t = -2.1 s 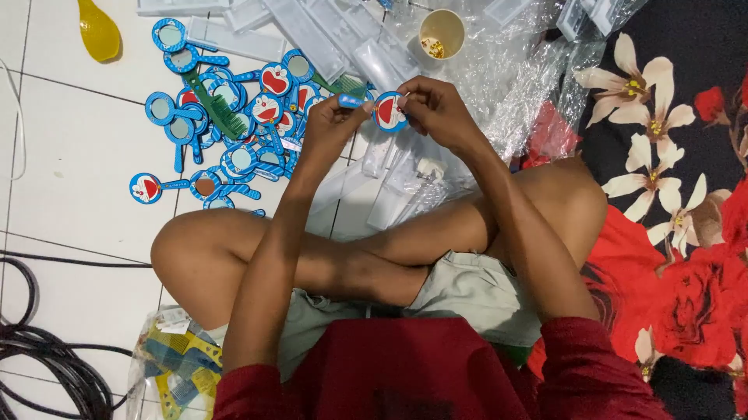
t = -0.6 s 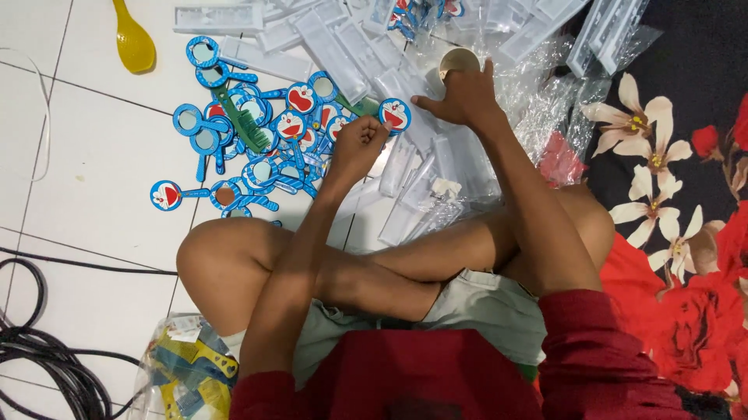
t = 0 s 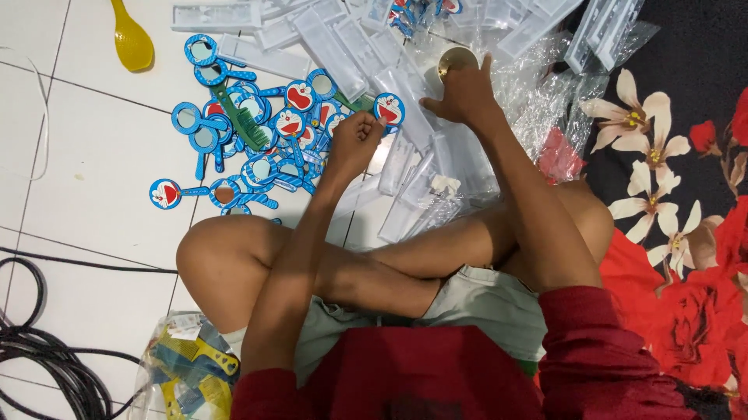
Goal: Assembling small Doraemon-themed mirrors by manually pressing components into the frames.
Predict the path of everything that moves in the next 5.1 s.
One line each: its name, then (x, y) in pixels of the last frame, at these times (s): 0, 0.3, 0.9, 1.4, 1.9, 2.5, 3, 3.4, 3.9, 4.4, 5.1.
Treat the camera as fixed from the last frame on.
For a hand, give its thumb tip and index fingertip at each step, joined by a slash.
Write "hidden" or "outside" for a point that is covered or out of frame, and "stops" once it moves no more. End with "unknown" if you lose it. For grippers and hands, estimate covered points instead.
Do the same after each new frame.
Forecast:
tiny gold bell ornament: hidden hidden hidden (456, 69) (469, 67) (472, 60) (444, 125) (416, 135) stops
left hand: (385, 121)/(378, 135) (388, 123)/(378, 139) (389, 127)/(376, 143) (392, 127)/(377, 142) (392, 129)/(377, 144) (377, 135)/(369, 143) (394, 131)/(388, 136) (414, 142)/(410, 131) (400, 135)/(404, 135) (401, 132)/(405, 135) (402, 139)/(409, 135)
right hand: (418, 102)/(451, 94) (416, 102)/(455, 100) (410, 105)/(455, 101) (457, 68)/(460, 66) (466, 69)/(470, 55) (473, 58)/(468, 58) (448, 122)/(446, 117) (417, 130)/(418, 127) (411, 135)/(410, 134) (411, 132)/(408, 132) (416, 131)/(410, 131)

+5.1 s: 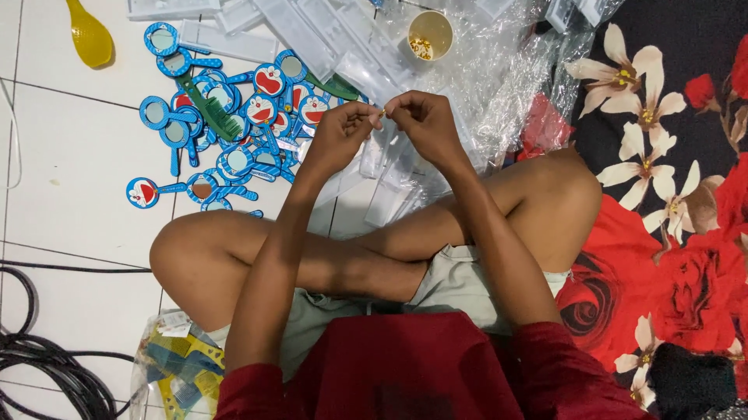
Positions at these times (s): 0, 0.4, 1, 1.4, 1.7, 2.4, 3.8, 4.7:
left hand: (375, 118)/(382, 113) (376, 118)/(381, 113) (376, 117)/(381, 111) (371, 122)/(371, 121) (372, 123)/(369, 124) (372, 123)/(361, 133) (381, 111)/(383, 112) (379, 114)/(381, 108)
right hand: (388, 109)/(382, 109) (385, 105)/(382, 105) (388, 105)/(384, 109) (379, 110)/(377, 114) (380, 111)/(377, 117) (379, 119)/(375, 123) (390, 99)/(389, 107) (384, 104)/(384, 109)

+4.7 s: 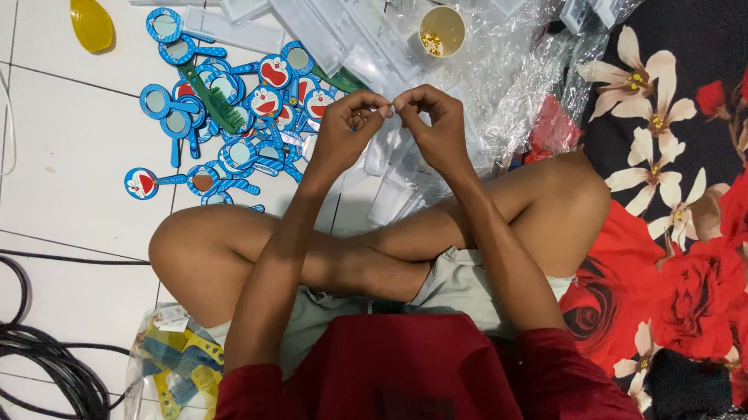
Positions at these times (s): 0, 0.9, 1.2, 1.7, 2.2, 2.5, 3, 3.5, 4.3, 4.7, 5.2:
small clear plastic sleeve: hidden hidden hidden hidden (589, 83) (580, 76) (393, 121) (392, 113) (374, 119) (354, 115) (350, 107)
left hand: (387, 110)/(389, 104) (384, 122)/(386, 119) (385, 122)/(391, 124) (397, 133)/(387, 132) (395, 133)/(387, 131) (390, 134)/(383, 131) (399, 118)/(397, 107) (372, 92)/(372, 116) (383, 101)/(398, 94) (324, 65)/(370, 72) (296, 68)/(326, 62)
right hand: (393, 100)/(392, 105) (396, 115)/(399, 118) (393, 116)/(395, 120) (595, 58)/(597, 53) (621, 87)/(599, 81) (600, 76)/(605, 96) (403, 116)/(405, 115) (408, 96)/(409, 102) (382, 127)/(377, 143) (373, 132)/(369, 152) (375, 138)/(376, 158)

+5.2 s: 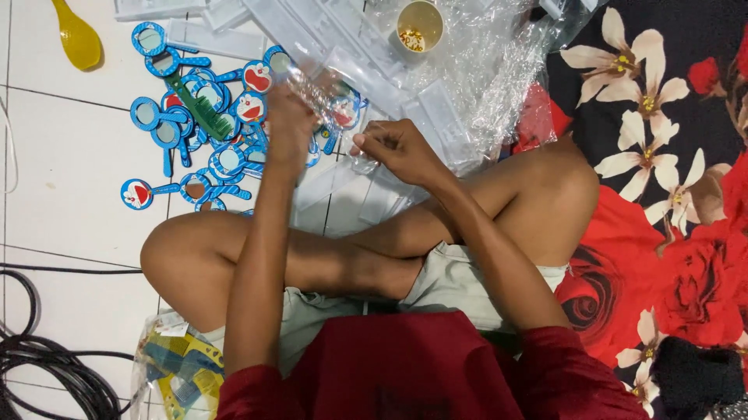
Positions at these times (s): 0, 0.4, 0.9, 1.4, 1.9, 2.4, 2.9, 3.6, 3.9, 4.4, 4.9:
blue Doraemon hand mirror: (345, 113) (345, 113) (345, 113) (345, 113) (345, 113) (345, 113) (345, 113) (346, 119) (350, 121) stops
small clear plastic sleeve: (331, 107) (338, 120) (339, 108) (345, 109) (273, 81) (279, 89) (255, 87) (299, 90) (307, 89) (318, 89) (304, 107)
left hand: (275, 71)/(308, 64) (344, 83)/(350, 100) (341, 100)/(349, 81) (233, 63)/(249, 47) (267, 62)/(278, 61) (282, 66)/(295, 64) (246, 59)/(260, 59) (304, 93)/(282, 69) (313, 91)/(298, 72) (322, 101)/(323, 91) (343, 138)/(338, 132)
right hand: (356, 137)/(358, 157) (353, 144)/(358, 162) (361, 132)/(373, 156) (368, 133)/(361, 144) (358, 135)/(351, 140) (355, 144)/(350, 147) (352, 134)/(340, 123) (340, 129)/(357, 104) (346, 138)/(355, 109) (361, 141)/(351, 109) (363, 122)/(360, 115)

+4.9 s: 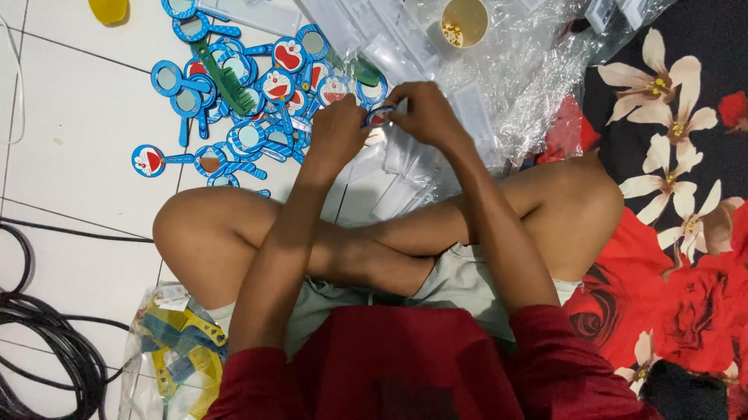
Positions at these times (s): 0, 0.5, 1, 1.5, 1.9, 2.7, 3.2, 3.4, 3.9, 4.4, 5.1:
blue Doraemon hand mirror: (379, 117) (367, 51) (380, 64) (405, 92) (404, 86) (400, 88) (392, 99) stops
small white wiping cloth: hidden (449, 158) (432, 113) (403, 99) (416, 88) (411, 112) (406, 105) (408, 107) (403, 106) (410, 101) (403, 107)
left hand: (365, 129)/(360, 122) (373, 74)/(381, 64) (378, 79)/(390, 70) (398, 117)/(415, 80) (399, 110)/(410, 81) (406, 97)/(405, 63) (377, 77)/(417, 70) (377, 79)/(411, 70) (375, 77)/(409, 72) (379, 81)/(410, 68) (382, 81)/(415, 76)
right hand: (389, 114)/(386, 106) (442, 164)/(468, 146) (436, 111)/(444, 117) (409, 98)/(415, 105) (419, 89)/(428, 100) (406, 94)/(406, 82) (404, 91)/(411, 84) (399, 104)/(398, 80) (391, 103)/(395, 92) (397, 101)/(406, 91) (393, 103)/(392, 98)

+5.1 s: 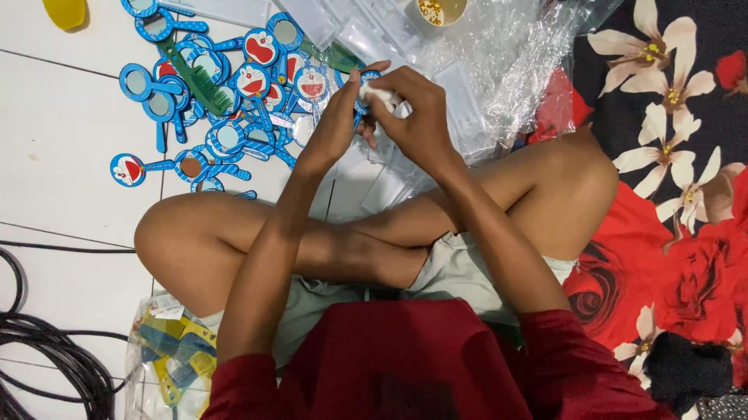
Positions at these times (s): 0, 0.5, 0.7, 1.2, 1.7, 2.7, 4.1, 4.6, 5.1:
blue Doraemon hand mirror: (367, 93) (367, 92) (364, 93) (367, 93) (363, 94) (360, 96) (362, 87) (340, 72) (360, 93)
small white wiping cloth: (381, 97) (383, 96) (378, 104) (384, 95) (377, 103) (373, 111) (379, 97) (411, 71) (375, 80)
left hand: (356, 70)/(392, 62) (354, 69)/(394, 66) (352, 68)/(392, 64) (356, 72)/(393, 68) (352, 69)/(390, 71) (343, 74)/(385, 71) (349, 67)/(367, 129) (312, 50)/(360, 39) (348, 65)/(379, 37)
right hand: (370, 93)/(369, 87) (379, 98)/(380, 93) (367, 102)/(362, 97) (377, 93)/(378, 89) (364, 101)/(360, 96) (364, 110)/(362, 104) (368, 90)/(365, 85) (397, 62)/(399, 59) (364, 76)/(360, 66)

